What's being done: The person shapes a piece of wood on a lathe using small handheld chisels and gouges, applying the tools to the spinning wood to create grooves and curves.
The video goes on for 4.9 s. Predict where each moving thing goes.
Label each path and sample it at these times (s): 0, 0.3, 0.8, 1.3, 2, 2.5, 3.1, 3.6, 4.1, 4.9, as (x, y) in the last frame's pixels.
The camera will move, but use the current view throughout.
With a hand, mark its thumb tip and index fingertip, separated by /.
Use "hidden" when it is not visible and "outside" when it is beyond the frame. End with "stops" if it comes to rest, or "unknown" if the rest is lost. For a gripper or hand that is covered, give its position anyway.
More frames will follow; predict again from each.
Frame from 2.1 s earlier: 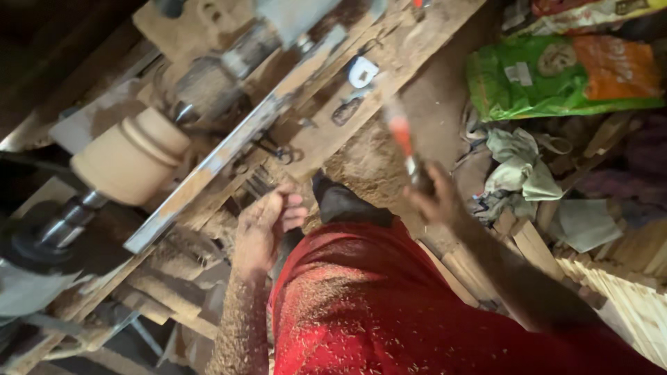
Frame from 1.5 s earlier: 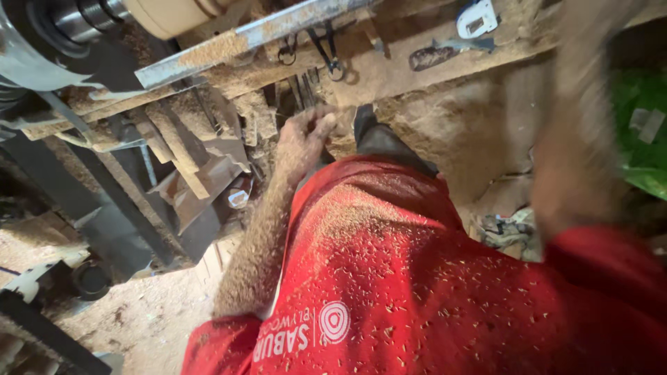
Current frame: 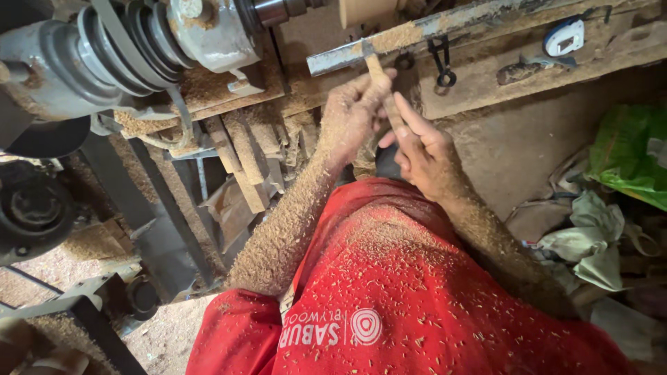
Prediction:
flat double-ended steel chisel: (391, 106) (388, 100) (387, 98) (385, 98) (385, 98) (386, 99) (372, 106) (357, 107) (375, 95) (374, 85)
left hand: (382, 80)/(389, 81) (366, 57)/(379, 76) (366, 56)/(379, 80) (365, 55)/(378, 82) (362, 55)/(376, 78) (366, 55)/(380, 84) (374, 77)/(380, 91) (349, 67)/(355, 91) (352, 51)/(367, 70) (350, 40)/(368, 70)
right hand: (402, 131)/(397, 96) (395, 120)/(393, 87) (394, 120)/(393, 87) (391, 119)/(390, 86) (391, 117)/(389, 86) (389, 119)/(391, 87) (376, 125)/(379, 82) (357, 124)/(367, 78) (381, 114)/(379, 83) (382, 109)/(379, 75)

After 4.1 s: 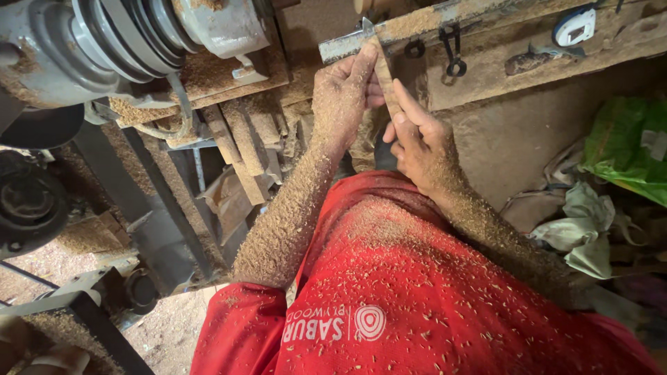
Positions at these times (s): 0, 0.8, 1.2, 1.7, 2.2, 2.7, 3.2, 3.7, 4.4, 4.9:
flat double-ended steel chisel: (391, 97) (392, 87) (385, 87) (383, 89) (377, 86) (391, 81) (396, 85) (379, 99) (311, 96) (375, 110)
left hand: (369, 50)/(383, 70) (368, 39)/(384, 71) (363, 37)/(379, 72) (371, 38)/(385, 70) (364, 38)/(383, 65) (354, 38)/(382, 63) (366, 46)/(385, 72) (374, 66)/(390, 79) (326, 55)/(333, 70) (361, 75)/(373, 85)
right hand: (397, 117)/(395, 85) (399, 112)/(396, 76) (391, 110)/(391, 75) (384, 115)/(391, 75) (377, 111)/(385, 65) (401, 100)/(391, 64) (403, 106)/(395, 64) (384, 123)/(387, 75) (302, 107)/(342, 50) (375, 125)/(378, 86)

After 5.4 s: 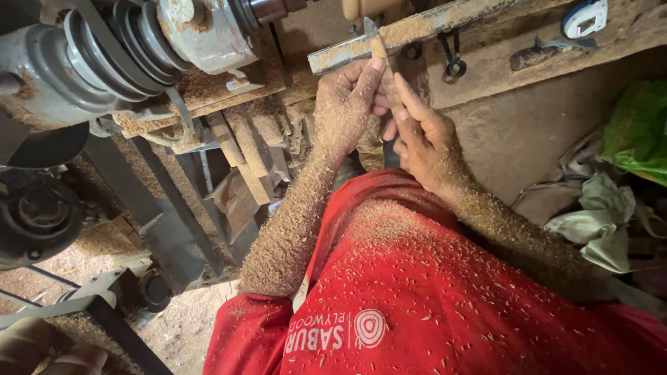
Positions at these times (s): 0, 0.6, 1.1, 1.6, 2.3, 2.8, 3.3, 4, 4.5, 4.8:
flat double-ended steel chisel: (393, 96) (387, 101) (347, 110) (322, 104) (379, 96) (402, 93) (440, 74) (374, 108) (373, 103) (385, 97)
left hand: (376, 62)/(389, 72) (375, 68)/(391, 87) (349, 75)/(355, 92) (335, 55)/(334, 89) (364, 55)/(380, 86) (375, 57)/(396, 74) (397, 46)/(415, 60) (379, 70)/(384, 90) (367, 65)/(375, 89) (371, 59)/(385, 83)
right hand: (398, 112)/(395, 74) (391, 118)/(390, 74) (343, 133)/(363, 76) (311, 118)/(341, 62) (378, 120)/(385, 76) (407, 113)/(403, 72) (450, 86)/(433, 57) (367, 128)/(378, 69) (371, 130)/(381, 73) (386, 116)/(391, 75)

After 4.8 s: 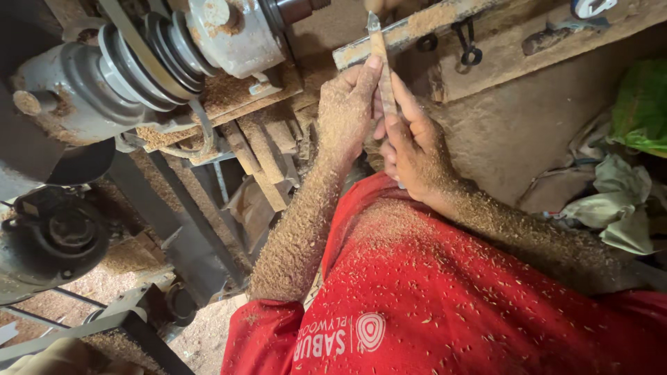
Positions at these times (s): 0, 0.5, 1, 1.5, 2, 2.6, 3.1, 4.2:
flat double-ended steel chisel: (388, 99) (400, 92) (427, 80) (442, 71) (378, 105) (331, 95) (364, 111) (437, 66)
left hand: (373, 63)/(387, 86) (375, 55)/(395, 75) (392, 54)/(409, 64) (406, 49)/(421, 58) (377, 80)/(381, 97) (341, 58)/(335, 86) (360, 80)/(357, 104) (399, 46)/(416, 61)
right hand: (389, 118)/(392, 78) (401, 112)/(399, 72) (440, 92)/(421, 62) (454, 79)/(435, 50) (380, 135)/(384, 77) (323, 118)/(361, 56) (363, 139)/(376, 83) (445, 73)/(425, 48)

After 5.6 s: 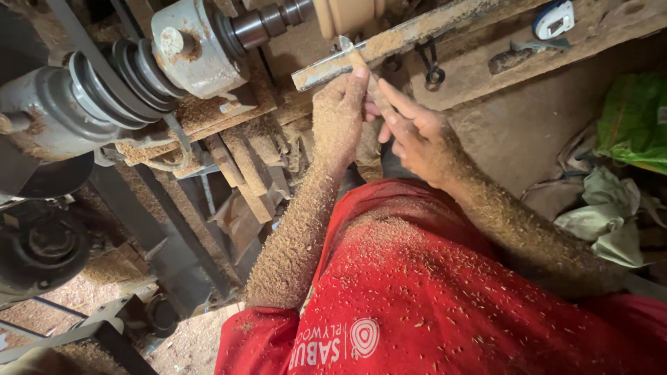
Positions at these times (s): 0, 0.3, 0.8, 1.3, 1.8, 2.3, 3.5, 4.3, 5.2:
flat double-ended steel chisel: (386, 107) (390, 107) (386, 116) (441, 137) (402, 118) (394, 86) (384, 92) (372, 93) (377, 92)
left hand: (360, 69)/(377, 84) (378, 80)/(388, 80) (357, 81)/(371, 79) (433, 128)/(444, 125) (395, 93)/(402, 102) (364, 52)/(382, 61) (355, 57)/(372, 69) (344, 60)/(361, 72) (349, 59)/(368, 75)
right hand: (390, 117)/(382, 83) (398, 123)/(393, 88) (393, 127)/(383, 93) (441, 115)/(443, 91) (399, 120)/(390, 127) (400, 92)/(391, 61) (386, 99)/(377, 68) (377, 101)/(368, 72) (381, 101)/(373, 70)

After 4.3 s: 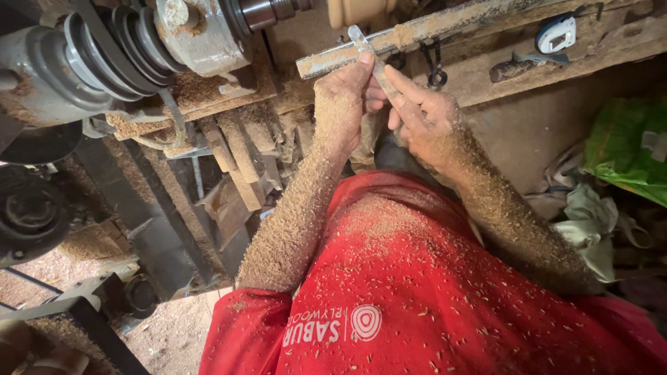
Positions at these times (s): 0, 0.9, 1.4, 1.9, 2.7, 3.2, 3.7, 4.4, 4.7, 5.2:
left hand: (366, 56)/(381, 70) (372, 55)/(388, 73) (372, 55)/(390, 72) (376, 57)/(390, 76) (370, 58)/(386, 75) (374, 57)/(386, 82) (372, 60)/(384, 85) (368, 58)/(385, 73) stops
right hand: (396, 100)/(389, 70) (400, 100)/(394, 69) (410, 98)/(400, 68) (404, 101)/(398, 68) (410, 98)/(400, 68) (396, 109)/(398, 73) (395, 106)/(394, 70) (404, 101)/(397, 68) (400, 102)/(395, 71) (392, 106)/(393, 71)

